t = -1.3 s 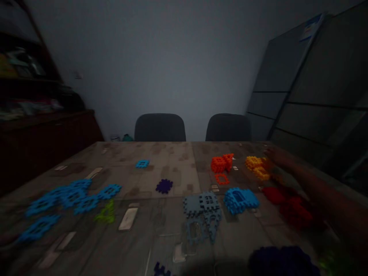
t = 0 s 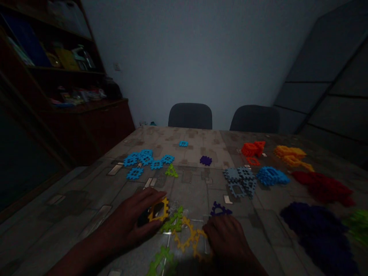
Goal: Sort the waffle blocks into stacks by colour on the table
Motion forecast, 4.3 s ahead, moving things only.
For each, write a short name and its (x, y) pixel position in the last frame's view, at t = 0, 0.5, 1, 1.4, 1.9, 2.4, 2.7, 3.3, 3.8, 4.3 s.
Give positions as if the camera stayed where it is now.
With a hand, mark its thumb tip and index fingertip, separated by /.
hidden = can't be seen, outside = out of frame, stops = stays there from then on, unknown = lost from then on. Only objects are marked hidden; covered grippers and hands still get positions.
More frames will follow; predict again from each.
yellow ring waffle block: (158, 210) (165, 223) (171, 237) (179, 241) hidden hidden hidden hidden hidden hidden
yellow ring waffle block: (184, 234) (184, 234) (184, 234) (184, 234) (184, 234) (184, 234) (183, 234) (185, 233) (185, 230) (180, 220)
yellow ring waffle blocks: (201, 245) (201, 245) (201, 245) (201, 245) (201, 245) (201, 245) (201, 245) (205, 263) (206, 260) (211, 250)
right hand: (200, 259)/(202, 235) (199, 234)/(204, 235) (190, 264)/(195, 266) (218, 243)/(208, 243) (224, 245)/(214, 242) (204, 273)/(198, 244) (208, 267)/(203, 235) outside/(208, 248) (203, 275)/(208, 255) (210, 260)/(214, 239)

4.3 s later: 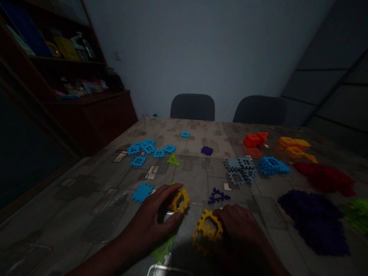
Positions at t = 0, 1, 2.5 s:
yellow ring waffle block: (181, 202) (179, 204) (201, 233)
yellow ring waffle blocks: (209, 228) (201, 237) (204, 244)
left hand: (179, 211)/(183, 187) (178, 214)/(184, 188) (187, 254)/(203, 218)
right hand: (207, 236)/(212, 219) (207, 249)/(202, 211) (211, 235)/(207, 216)

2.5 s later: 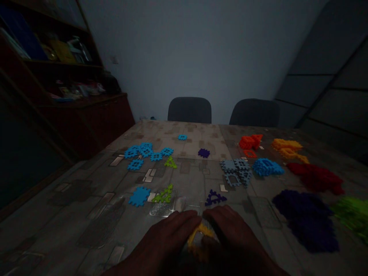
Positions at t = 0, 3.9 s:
right hand: (208, 236)/(204, 218) (290, 158)/(289, 152)

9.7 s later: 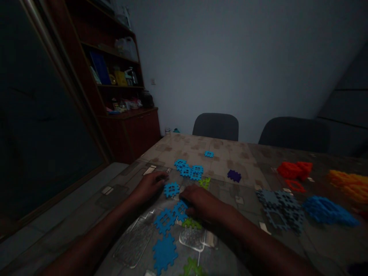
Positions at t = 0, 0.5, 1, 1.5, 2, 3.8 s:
blue window waffle block: (171, 189) (174, 191) (175, 191) (177, 192) (173, 191) (244, 227)
blue window waffle block: (181, 210) (183, 209) (183, 195) (178, 188) (174, 188) (245, 223)
blue open square waffle block: (165, 221) (165, 221) (165, 221) (165, 221) (165, 221) (161, 213)
left hand: (166, 183)/(169, 179) (165, 195)/(172, 188) (168, 182)/(171, 181) (167, 182)/(172, 180) (166, 180)/(170, 178) (168, 204)/(165, 203)
right hand: (188, 214)/(182, 206) (191, 218)/(183, 205) (187, 186)/(184, 186) (183, 181)/(177, 180) (171, 197)/(177, 180) (250, 243)/(238, 200)

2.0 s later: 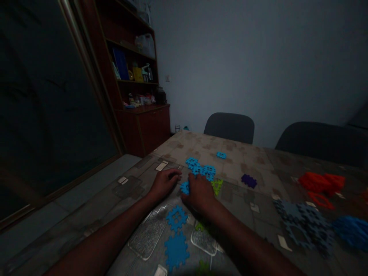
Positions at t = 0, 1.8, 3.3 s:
blue window waffle block: (185, 189) (263, 238) (243, 211)
blue window waffle block: (186, 186) (264, 234) (243, 209)
blue open square waffle block: (177, 219) (172, 209) hidden
left hand: (178, 176)/(182, 175) (180, 201)/(177, 200) (171, 206)/(174, 206)
right hand: (183, 195)/(189, 177) (268, 257)/(256, 208) (229, 248)/(219, 233)

